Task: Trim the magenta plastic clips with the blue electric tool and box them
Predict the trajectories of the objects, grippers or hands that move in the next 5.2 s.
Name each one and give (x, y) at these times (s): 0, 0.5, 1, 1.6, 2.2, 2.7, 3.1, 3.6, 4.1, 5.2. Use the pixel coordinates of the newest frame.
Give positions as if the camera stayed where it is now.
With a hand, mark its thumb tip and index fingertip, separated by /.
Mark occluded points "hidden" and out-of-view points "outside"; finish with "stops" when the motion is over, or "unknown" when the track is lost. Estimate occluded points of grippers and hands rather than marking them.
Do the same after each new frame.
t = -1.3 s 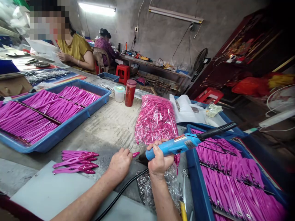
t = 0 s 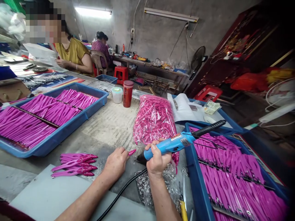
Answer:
blue electric tool: (171, 145) (170, 144) (170, 144) (171, 144) (170, 144) (170, 144) (170, 144) (170, 144) (160, 135) (145, 121)
right hand: (154, 144)/(160, 141) (154, 144)/(161, 141) (154, 144)/(161, 142) (155, 143)/(162, 141) (155, 143)/(162, 142) (156, 143)/(162, 142) (155, 143)/(162, 142) (155, 143)/(161, 141) (144, 136)/(153, 133) (131, 133)/(138, 130)

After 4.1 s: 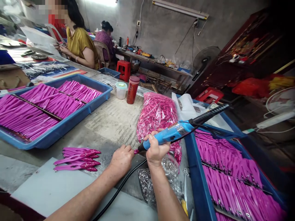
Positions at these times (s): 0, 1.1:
blue electric tool: (167, 135) (151, 119)
right hand: (151, 135)/(160, 132) (137, 131)/(143, 128)

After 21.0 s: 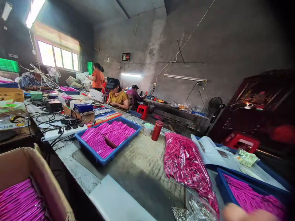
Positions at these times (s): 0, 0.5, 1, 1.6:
thin-framed eyeglasses: hidden hidden (155, 202) (150, 166)

